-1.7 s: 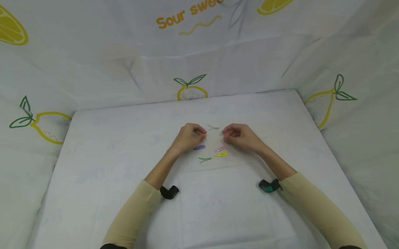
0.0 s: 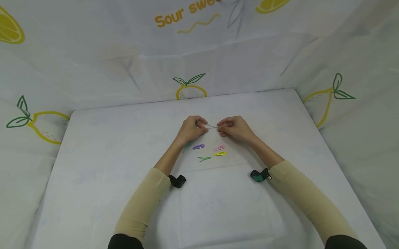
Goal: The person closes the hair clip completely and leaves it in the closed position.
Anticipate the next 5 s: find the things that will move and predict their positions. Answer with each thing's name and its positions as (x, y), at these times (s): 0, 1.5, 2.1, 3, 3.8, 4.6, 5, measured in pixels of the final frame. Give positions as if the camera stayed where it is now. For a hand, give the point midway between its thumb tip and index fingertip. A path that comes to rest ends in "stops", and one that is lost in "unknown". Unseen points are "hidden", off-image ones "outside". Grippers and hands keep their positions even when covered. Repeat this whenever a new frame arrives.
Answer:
left hand: (212, 127) (214, 131) (214, 130) (215, 132) stops

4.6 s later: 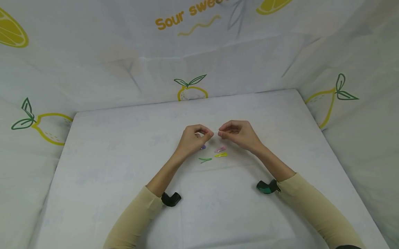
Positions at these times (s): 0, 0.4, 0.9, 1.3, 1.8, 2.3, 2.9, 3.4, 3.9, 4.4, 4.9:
white snap hair clip: (216, 132) (215, 133) (216, 133) (217, 135) (217, 136) (218, 138) (218, 140) stops
left hand: (216, 135) (216, 135) (217, 136) (217, 138) (217, 139) (217, 142) stops
right hand: (225, 133) (224, 133) (226, 133) (227, 135) (228, 135) (229, 137) (228, 140) stops

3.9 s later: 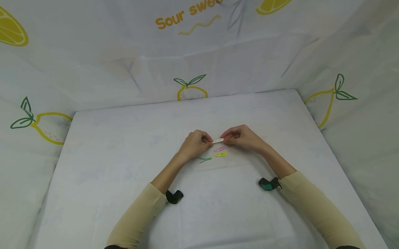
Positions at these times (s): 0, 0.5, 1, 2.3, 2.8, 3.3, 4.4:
right hand: (228, 141) (228, 140) (228, 141) (224, 139) (219, 139) (212, 142) (207, 148)

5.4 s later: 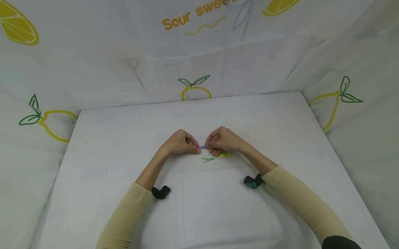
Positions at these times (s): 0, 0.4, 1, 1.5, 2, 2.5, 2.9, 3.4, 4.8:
purple snap hair clip: (203, 147) (203, 145) (203, 138) (205, 139) (205, 141) (205, 140) (205, 140) stops
left hand: (203, 150) (203, 149) (204, 141) (206, 141) stops
right hand: (212, 147) (212, 144) (214, 139) stops

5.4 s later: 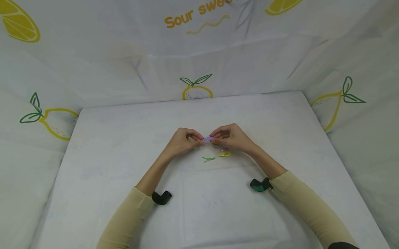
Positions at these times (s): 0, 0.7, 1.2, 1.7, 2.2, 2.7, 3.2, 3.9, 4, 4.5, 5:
left hand: (208, 143) (206, 143) (207, 144) (207, 145) (206, 146) (206, 146) (205, 145) (201, 143) (201, 143) (197, 143) (194, 144)
right hand: (216, 140) (216, 140) (217, 141) (217, 142) (217, 143) (217, 143) (216, 142) (208, 143) (207, 143) (201, 146) (198, 149)

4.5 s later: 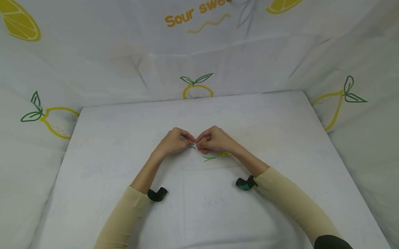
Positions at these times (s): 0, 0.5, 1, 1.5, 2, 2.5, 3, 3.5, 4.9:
light teal snap hair clip: (192, 147) (192, 147) (192, 147) (190, 147) (192, 145) (192, 141) (194, 142) (196, 141) (204, 143)
left hand: (197, 142) (194, 144) (190, 146) (190, 148) (192, 146) (192, 143) (194, 144) (197, 145) (203, 147)
right hand: (201, 146) (198, 148) (197, 148) (198, 149) (201, 146) (200, 141) (202, 142) (205, 141) (213, 145)

